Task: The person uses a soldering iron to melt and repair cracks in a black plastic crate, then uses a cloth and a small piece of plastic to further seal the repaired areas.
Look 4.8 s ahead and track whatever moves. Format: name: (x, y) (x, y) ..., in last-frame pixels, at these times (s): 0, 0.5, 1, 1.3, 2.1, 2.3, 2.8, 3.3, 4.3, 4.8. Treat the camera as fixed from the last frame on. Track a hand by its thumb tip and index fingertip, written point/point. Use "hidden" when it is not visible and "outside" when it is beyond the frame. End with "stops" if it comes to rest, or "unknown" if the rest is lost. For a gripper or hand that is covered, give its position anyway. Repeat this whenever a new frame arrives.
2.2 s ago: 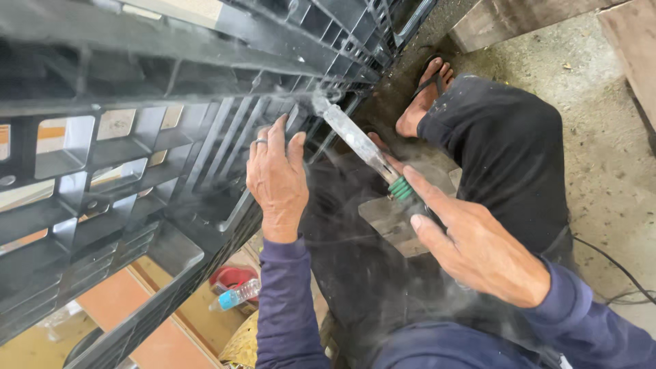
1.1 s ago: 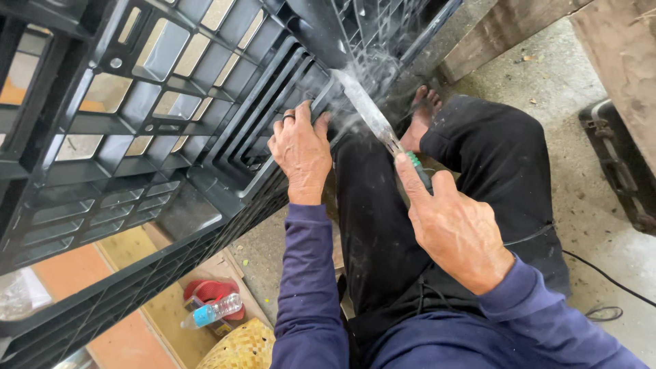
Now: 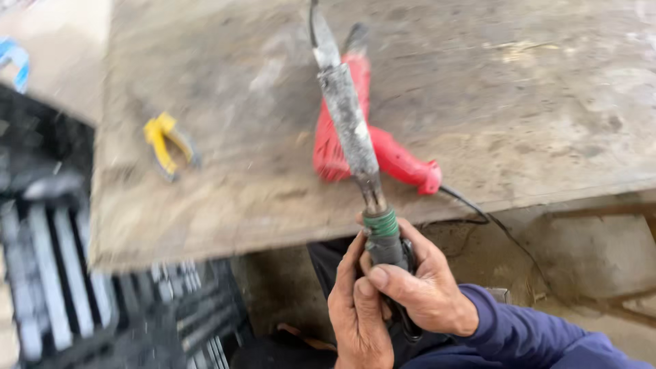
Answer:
soldering iron with green collar: (371, 190) outside outside outside outside outside hidden outside outside outside
left hand: (363, 274)/(363, 232) (651, 125)/(647, 105) outside outside outside outside outside outside outside outside
right hand: (377, 275)/(363, 222) (626, 127)/(623, 106) (640, 85)/(647, 72) (644, 97)/(646, 88) outside outside outside outside outside outside

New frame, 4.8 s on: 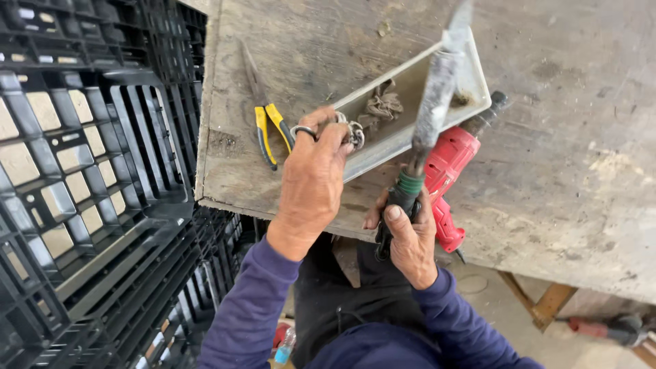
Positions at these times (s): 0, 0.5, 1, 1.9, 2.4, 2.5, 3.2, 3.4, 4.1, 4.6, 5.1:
soldering iron with green collar: (419, 159) (451, 195) (427, 361) (258, 321) (306, 302) (305, 295) (301, 284) (300, 282) (302, 283) (300, 284) (281, 322)
small crumpled grey cloth: (346, 133) (377, 168) (262, 297) outside outside outside (198, 349) (199, 353) (213, 357) (212, 347) outside
left hand: (342, 145)/(343, 123) (392, 180)/(392, 156) unknown
right hand: (393, 207)/(398, 176) (410, 256)/(414, 219) (424, 311)/(405, 305) (278, 364)/(279, 331) (326, 327)/(318, 302) (328, 321)/(318, 298) (324, 309)/(313, 287) (324, 307)/(313, 284) (324, 307)/(313, 284) (324, 308)/(313, 286) (309, 334)/(288, 318)

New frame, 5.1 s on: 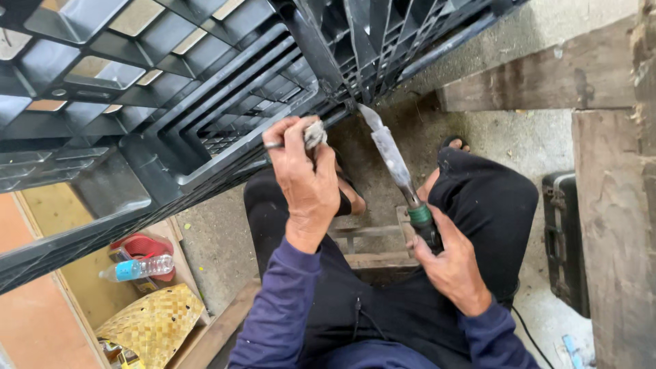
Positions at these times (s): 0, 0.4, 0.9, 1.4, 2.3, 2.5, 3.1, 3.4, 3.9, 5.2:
soldering iron with green collar: (408, 191) (394, 169) (399, 148) (394, 129) (385, 188) (381, 188) (371, 191) (375, 188) (372, 182) (405, 195)
small crumpled grey cloth: (313, 134) (282, 47) (286, 44) (284, 40) (285, 48) (287, 51) (286, 57) (306, 72) (315, 81) (332, 108)
left hand: (318, 145)/(313, 121) (290, 58)/(282, 33) (293, 55)/(283, 29) (292, 51)/(280, 24) (296, 58)/(285, 37) (296, 61)/(288, 41) (296, 63)/(288, 49) (312, 76)/(302, 52) (313, 89)/(310, 72) (327, 112)/(329, 110)
right hand: (416, 239)/(426, 204) (411, 216)/(420, 175) (431, 208)/(420, 161) (442, 193)/(419, 143) (399, 238)/(402, 203) (396, 235)/(395, 201) (402, 229)/(371, 213) (404, 226)/(365, 217) (404, 221)/(362, 214) (420, 234)/(395, 217)

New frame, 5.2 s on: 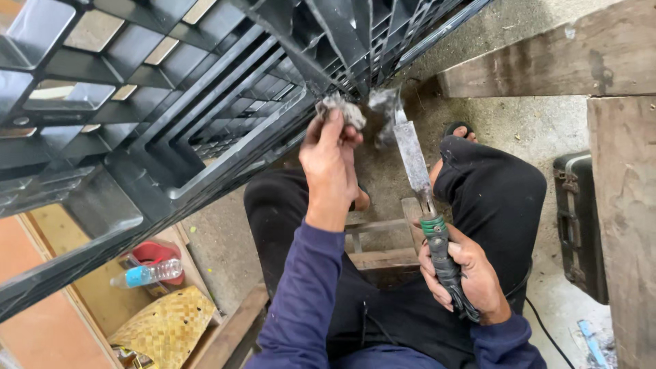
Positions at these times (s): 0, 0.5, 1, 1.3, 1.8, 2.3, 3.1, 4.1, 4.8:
soldering iron with green collar: (425, 200) (435, 198) (443, 194) (417, 192) (409, 174) (402, 174) (396, 179) (422, 189) (472, 172)
small crumpled grey cloth: (342, 112) (352, 103) (347, 106) (332, 166) (336, 141) (334, 133) (319, 136) (321, 158) (332, 95)
large black plastic crate: (195, 97) (195, 97) (195, 97) (195, 97) (195, 97) (195, 97) (195, 97) (195, 97) (218, 46)
left hand: (337, 117)/(339, 113) (332, 97)/(341, 106) (334, 113)/(341, 112) (332, 164)/(332, 157) (333, 145)/(331, 138) (330, 139)/(330, 130) (317, 141)/(317, 128) (324, 160)/(322, 145) (333, 109)/(319, 77)
right hand: (446, 242)/(415, 223) (459, 238)/(425, 217) (458, 239)/(436, 215) (428, 234)/(432, 198) (423, 213)/(429, 178) (417, 213)/(423, 176) (407, 225)/(417, 183) (433, 238)/(438, 201) (450, 218)/(460, 188)

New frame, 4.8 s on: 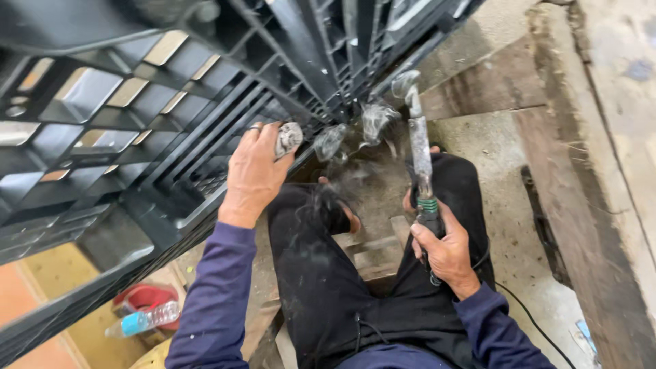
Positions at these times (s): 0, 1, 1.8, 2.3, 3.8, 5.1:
soldering iron with green collar: (424, 184) (401, 195) (414, 213) (403, 182) (364, 193) (348, 161)
small crumpled grey cloth: (288, 138) (193, 228) (318, 269) outside (589, 188) (589, 188)
large black plastic crate: (195, 113) (185, 119) (160, 164) stops
left hand: (295, 148)/(280, 125) (191, 239)/(185, 224) (304, 283)/(305, 260) outside (296, 160)/(276, 145) (293, 159)/(276, 145)
right hand: (414, 227)/(418, 200) (401, 239)/(404, 210) (410, 255)/(415, 220) (422, 243)/(437, 205) (400, 250)/(392, 190) (410, 208)/(382, 157)

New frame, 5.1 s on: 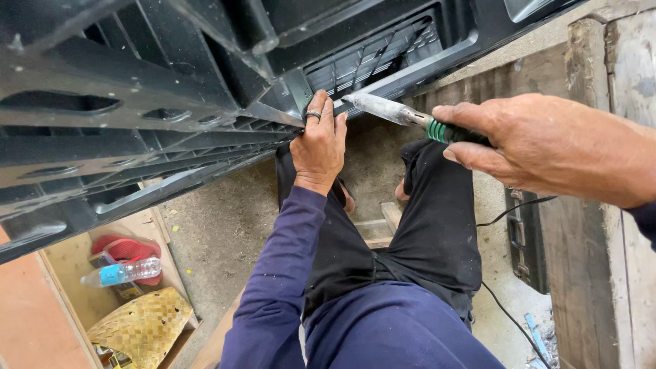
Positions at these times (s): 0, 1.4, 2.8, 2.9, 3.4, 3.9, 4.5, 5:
soldering iron with green collar: (415, 119) (418, 121) (410, 124) (411, 124) (436, 159) (418, 168) stops
right hand: (468, 168)/(447, 121) (478, 161)/(456, 127) (441, 170)/(433, 118) (446, 171)/(439, 123) (468, 212)/(464, 160) (447, 220)/(444, 170) (441, 222)/(439, 170) (436, 220)/(435, 166)

